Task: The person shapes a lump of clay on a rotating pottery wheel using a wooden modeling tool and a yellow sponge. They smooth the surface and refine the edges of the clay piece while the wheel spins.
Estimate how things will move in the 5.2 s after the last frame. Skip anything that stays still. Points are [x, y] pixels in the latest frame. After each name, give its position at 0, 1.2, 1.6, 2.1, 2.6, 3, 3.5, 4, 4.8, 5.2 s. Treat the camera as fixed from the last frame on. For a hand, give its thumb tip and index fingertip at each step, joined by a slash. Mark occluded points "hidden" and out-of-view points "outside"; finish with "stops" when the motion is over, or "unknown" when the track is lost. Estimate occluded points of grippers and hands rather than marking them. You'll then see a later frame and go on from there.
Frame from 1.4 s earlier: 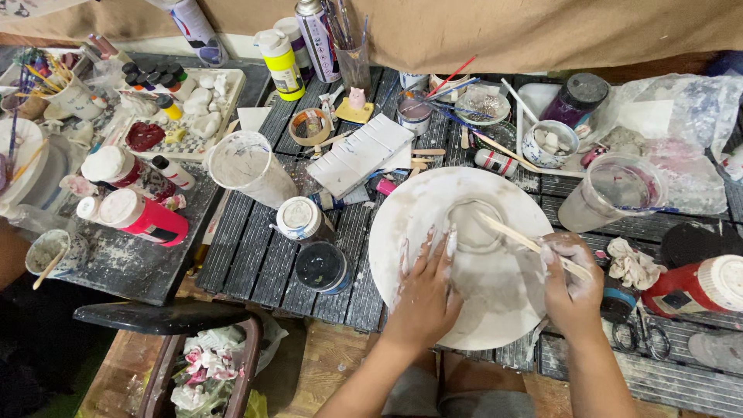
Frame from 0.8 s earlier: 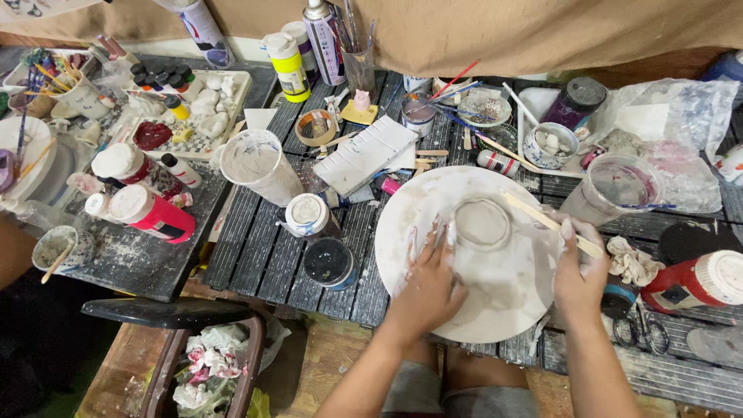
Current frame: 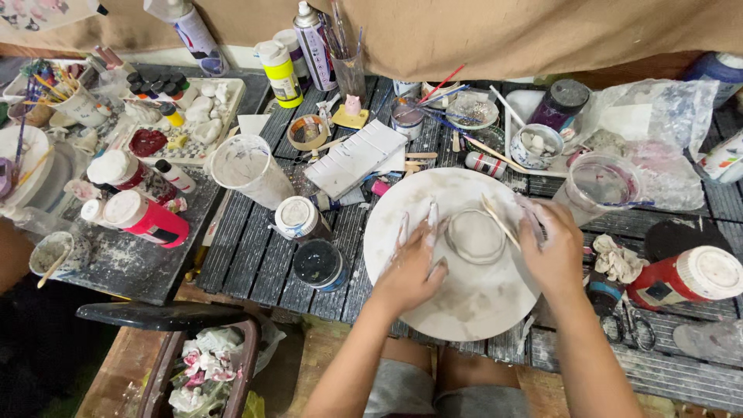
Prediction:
wooden modeling tool: [509, 233] [561, 251] [540, 244] [533, 240] [552, 260] [509, 266] [501, 270] [496, 276] [499, 276] [514, 276]
left hand: [445, 268]/[438, 214] [479, 202]/[489, 191] [476, 199]/[481, 187] [472, 198]/[479, 191] [467, 233]/[472, 187] [465, 264]/[468, 200] [458, 235]/[457, 191] stops
right hand: [526, 221]/[523, 199] [572, 254]/[580, 252] [555, 253]/[557, 243] [546, 247]/[544, 239] [563, 271]/[563, 260] [524, 275]/[521, 267] [517, 280]/[511, 272] [509, 293]/[506, 282] [518, 291]/[514, 287] [538, 291]/[531, 284]

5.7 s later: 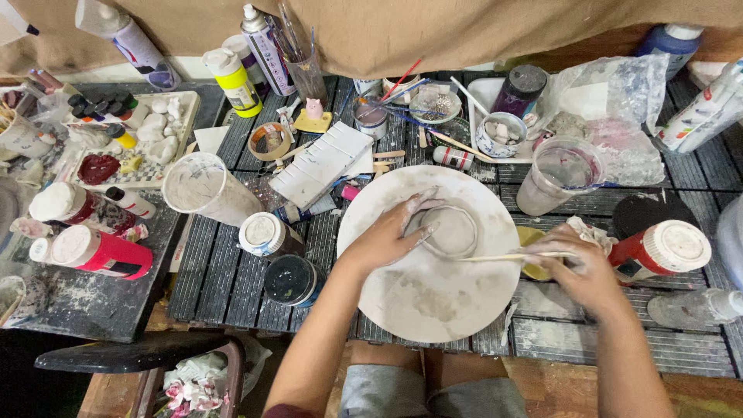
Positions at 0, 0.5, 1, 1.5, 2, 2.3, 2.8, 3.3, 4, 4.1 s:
wooden modeling tool: [515, 257] [526, 254] [509, 271] [492, 279] [508, 276] [492, 278] [517, 275] [511, 306] [534, 299] [542, 299]
round gray clay piece: [447, 230] [451, 229] [451, 238] [451, 245] [451, 244] [452, 244] [449, 246] stops
left hand: [429, 233]/[431, 192] [461, 233]/[458, 189] [447, 207]/[451, 182] [443, 281]/[451, 242] [436, 288]/[447, 244] [436, 285]/[448, 243] [431, 287]/[446, 245] [435, 285]/[443, 237] [430, 288]/[442, 245] [429, 288]/[443, 248]
right hand: [538, 264]/[530, 251] [543, 258]/[534, 247] [525, 281]/[513, 271] [505, 286]/[501, 278] [518, 281]/[512, 276] [509, 289]/[503, 279] [527, 279]/[522, 272] [516, 306]/[517, 309] [537, 302]/[534, 291] [542, 302]/[542, 295]

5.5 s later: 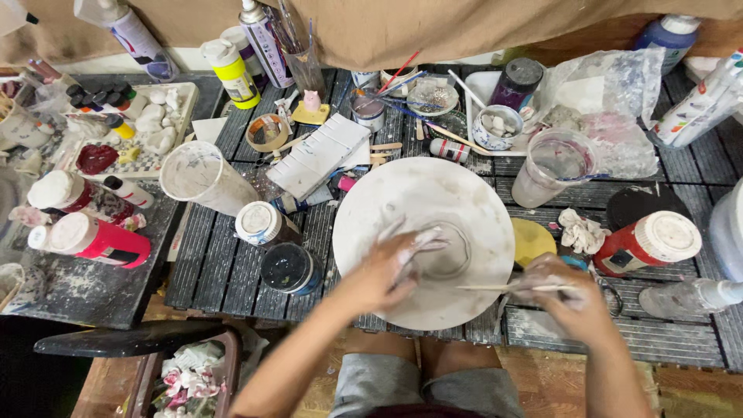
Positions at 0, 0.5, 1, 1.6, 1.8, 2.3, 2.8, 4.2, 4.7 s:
wooden modeling tool: [515, 288] [524, 284] [491, 302] [486, 294] [521, 283] [493, 281] [488, 275] [490, 269] [463, 300]
round gray clay piece: [441, 250] [442, 254] [439, 255] [434, 261] [434, 259] [425, 259] [414, 258] [410, 255] [412, 261]
left hand: [423, 276]/[439, 231] [421, 302]/[436, 251] [421, 303]/[429, 254] [402, 286]/[415, 251] [399, 279]/[413, 249] [418, 286]/[441, 256] [384, 264]/[397, 230] [367, 243]/[369, 217] [380, 289]/[375, 241]
right hand: [529, 292]/[520, 287] [542, 291]/[536, 279] [501, 308]/[497, 298] [497, 304]/[492, 294] [538, 291]/[533, 281] [513, 286]/[507, 281] [502, 278]/[492, 269] [498, 278]/[491, 267] [463, 311]/[467, 305]

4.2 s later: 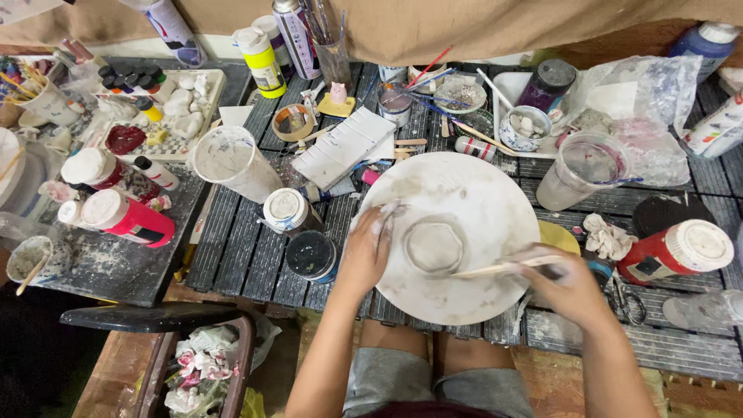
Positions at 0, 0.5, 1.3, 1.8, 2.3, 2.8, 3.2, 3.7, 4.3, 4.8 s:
wooden modeling tool: [509, 266] [483, 295] [481, 222] [468, 207] [458, 211] [460, 211] [460, 213] [467, 218] [465, 222] [458, 233]
left hand: [390, 233]/[395, 207] [401, 279]/[399, 231] [402, 261]/[392, 215] [395, 263]/[381, 229] [396, 228]/[392, 198] [392, 223]/[391, 194] [393, 223]/[395, 195] [399, 222]/[402, 197] [401, 221]/[404, 197] [392, 224]/[385, 195]
right hand: [517, 276]/[510, 264] [482, 305]/[487, 300] [497, 230]/[487, 218] [484, 215]/[471, 208] [476, 212]/[466, 205] [479, 213]/[473, 205] [478, 215]/[472, 206] [484, 222]/[477, 213] [485, 225]/[476, 216] [464, 238]/[468, 235]

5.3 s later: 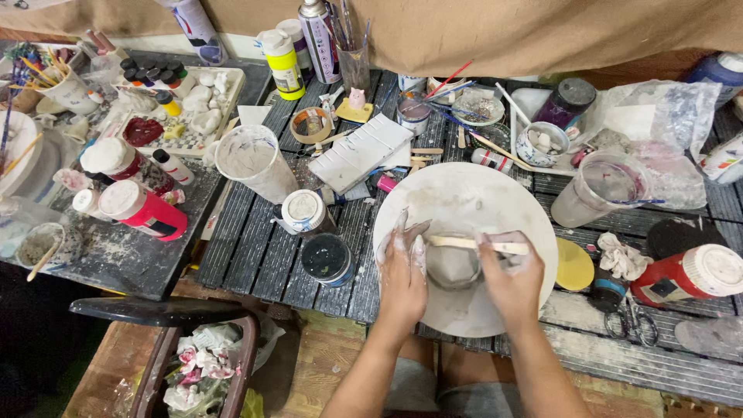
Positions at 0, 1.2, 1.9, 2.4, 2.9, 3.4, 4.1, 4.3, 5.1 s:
wooden modeling tool: [477, 244] [510, 246] [500, 238] [503, 227] [539, 208] [542, 229] [507, 258] [508, 261] [515, 258]
left hand: [421, 246]/[407, 212] [438, 227]/[427, 197] [432, 235]/[432, 212] [426, 232]/[429, 207] [445, 258]/[443, 221] [454, 281]/[453, 228] [460, 236]/[469, 208] [456, 235]/[467, 213] [456, 232]/[461, 212]
right hand: [487, 242]/[492, 245] [519, 241]/[527, 247] [514, 240]/[516, 232] [518, 227]/[524, 220] [549, 208]/[556, 209] [547, 226]/[557, 226] [515, 262]/[518, 254] [515, 261]/[518, 252] [526, 267]/[526, 255]

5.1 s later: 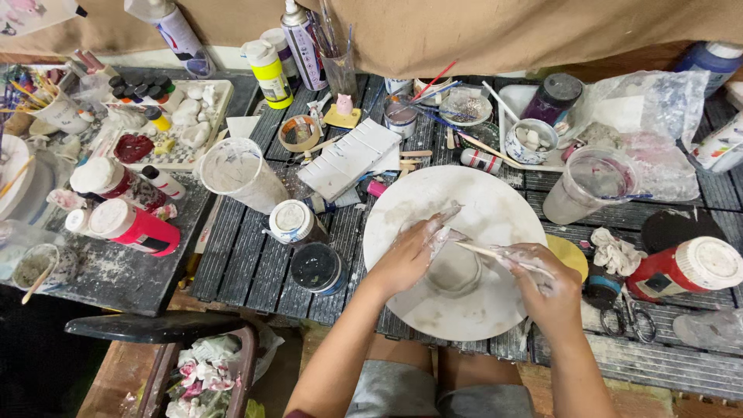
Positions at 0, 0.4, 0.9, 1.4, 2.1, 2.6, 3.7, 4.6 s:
wooden modeling tool: [503, 258] [498, 260] [508, 263] [525, 266] [513, 257] [512, 265] [522, 263] [551, 233]
round gray clay piece: [453, 268] [452, 268] [458, 265] [465, 266] [466, 267] [472, 264] stops
left hand: [441, 234]/[447, 214] [443, 237]/[451, 214] [444, 238]/[454, 215] [453, 237]/[465, 215] [452, 228]/[463, 222] [450, 224]/[447, 197] [459, 236]/[473, 217] [458, 238]/[469, 212]
right hand: [514, 266]/[514, 254] [510, 266]/[510, 257] [517, 270]/[520, 261] [527, 264]/[535, 260] [528, 264]/[529, 254] [515, 263]/[522, 265] [530, 264]/[538, 268] [567, 263]/[558, 239]

